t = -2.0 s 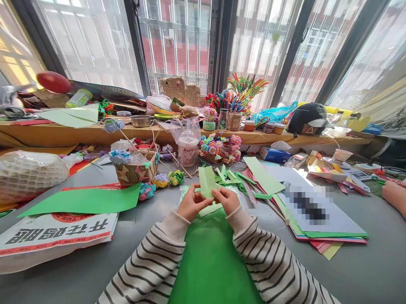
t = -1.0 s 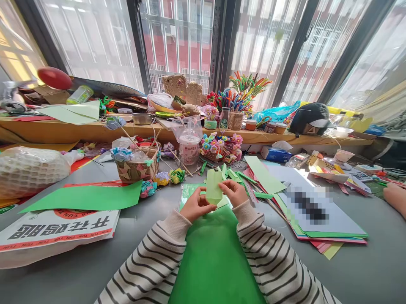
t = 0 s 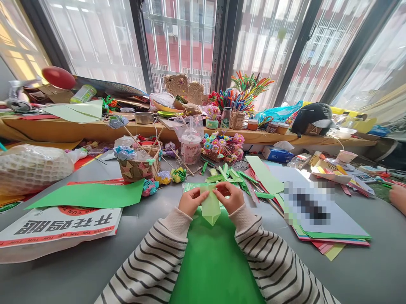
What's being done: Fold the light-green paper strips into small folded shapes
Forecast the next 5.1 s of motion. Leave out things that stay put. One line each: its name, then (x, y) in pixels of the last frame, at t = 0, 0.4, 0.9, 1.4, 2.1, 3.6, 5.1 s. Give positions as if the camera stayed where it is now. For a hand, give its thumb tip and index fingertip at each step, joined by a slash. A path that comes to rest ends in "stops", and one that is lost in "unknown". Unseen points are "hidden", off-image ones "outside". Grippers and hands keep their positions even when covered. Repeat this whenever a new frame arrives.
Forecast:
light-green folded paper piece: (211, 207) (212, 207) (212, 204) (208, 206) (210, 206) (209, 205) (209, 220)
left hand: (210, 193)/(209, 192) (210, 192)/(209, 194) (209, 190)/(209, 192) (207, 189)/(207, 188) (207, 190)/(206, 190) (206, 190)/(205, 189) (214, 202)/(208, 186)
right hand: (215, 191)/(215, 188) (217, 192)/(213, 192) (217, 191)/(213, 188) (214, 193)/(210, 190) (214, 192)/(212, 190) (213, 194)/(210, 187) (212, 194)/(216, 204)

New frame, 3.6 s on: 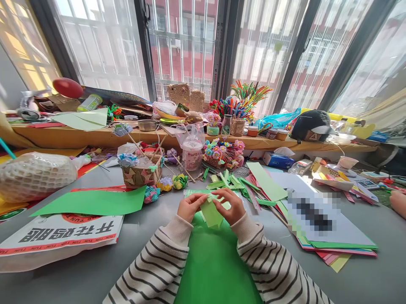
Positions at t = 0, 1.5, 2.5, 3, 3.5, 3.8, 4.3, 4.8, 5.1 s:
light-green folded paper piece: (211, 212) (210, 228) (211, 227) (211, 226) (210, 222) (210, 225) (214, 188) (210, 189) (208, 190)
left hand: (208, 197)/(207, 196) (216, 209)/(210, 193) (218, 214)/(212, 197) (216, 207)/(209, 193) (214, 205)/(206, 191) (218, 211)/(210, 193) (211, 199)/(202, 187) stops
right hand: (215, 201)/(211, 194) (214, 201)/(218, 211) (211, 206)/(219, 212) (211, 203)/(221, 211) (213, 205)/(225, 213) (214, 205)/(218, 206) (223, 190)/(229, 194) (212, 200)/(216, 205) (222, 195)/(220, 189)

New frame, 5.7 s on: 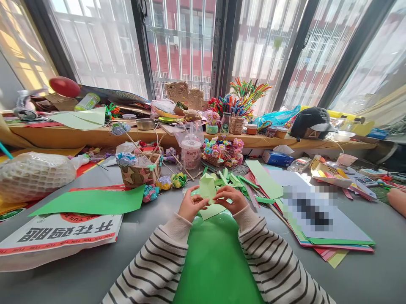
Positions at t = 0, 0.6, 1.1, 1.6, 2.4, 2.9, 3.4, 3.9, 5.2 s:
light-green folded paper piece: (207, 189) (212, 187) (210, 188) (209, 187) (208, 188) (209, 188) (208, 188) (209, 190) (217, 202)
left hand: (211, 199)/(200, 187) (213, 201)/(202, 186) (213, 202)/(202, 187) (212, 201)/(200, 187) (213, 200)/(202, 188) (213, 203)/(202, 188) (214, 203)/(202, 188) (215, 205)/(204, 190) (214, 216)/(214, 204)
right hand: (215, 201)/(213, 200) (214, 199)/(215, 201) (215, 199)/(213, 200) (215, 196)/(217, 195) (212, 198)/(213, 200) (212, 198)/(214, 201) (212, 199)/(213, 201) (212, 198)/(215, 204) (225, 188)/(224, 190)

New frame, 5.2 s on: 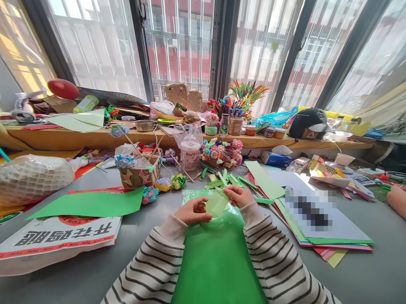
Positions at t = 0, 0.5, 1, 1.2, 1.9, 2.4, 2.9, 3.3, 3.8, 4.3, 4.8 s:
left hand: (213, 217)/(213, 205) (209, 200)/(209, 199) stops
right hand: (224, 189)/(224, 191) (220, 194)/(220, 193) (220, 195)/(216, 191) (220, 195)/(217, 193) (217, 199)/(213, 197) (216, 197)/(214, 197) (215, 199)/(213, 198) (216, 196)/(215, 201) (215, 198)/(214, 201) (216, 197)/(216, 200) (216, 196)/(217, 201)

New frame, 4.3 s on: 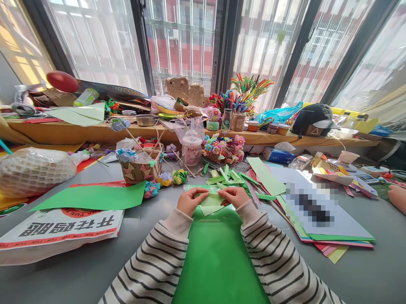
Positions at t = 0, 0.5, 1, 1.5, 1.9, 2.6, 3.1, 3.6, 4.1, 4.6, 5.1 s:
light-green folded paper piece: (213, 199) (213, 199) (213, 200) (212, 200) (212, 204) (214, 202) (214, 199) (216, 197) (215, 198) (214, 201) (212, 213)
left hand: (209, 194)/(208, 193) (208, 195)/(209, 193) (210, 196)/(210, 194) (209, 194)/(208, 194) (212, 199)/(213, 201) (213, 196)/(210, 200) (209, 194)/(208, 197) (210, 194)/(209, 196) (211, 195)/(210, 197) stops

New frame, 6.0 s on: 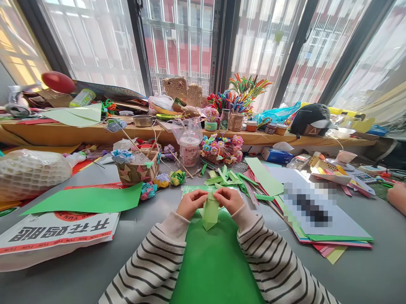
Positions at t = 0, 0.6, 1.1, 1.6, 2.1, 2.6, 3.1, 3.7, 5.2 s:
light-green folded paper piece: (211, 210) (210, 210) (210, 213) (210, 215) (211, 219) (211, 221) (211, 222) (211, 219) (210, 208)
left hand: (211, 197)/(211, 196) (211, 196)/(211, 188) (211, 197)/(209, 189) (215, 200)/(211, 188) (216, 204)/(211, 190) (215, 205)/(210, 192) (216, 206)/(208, 194) (215, 204)/(208, 193) (214, 202)/(214, 205)

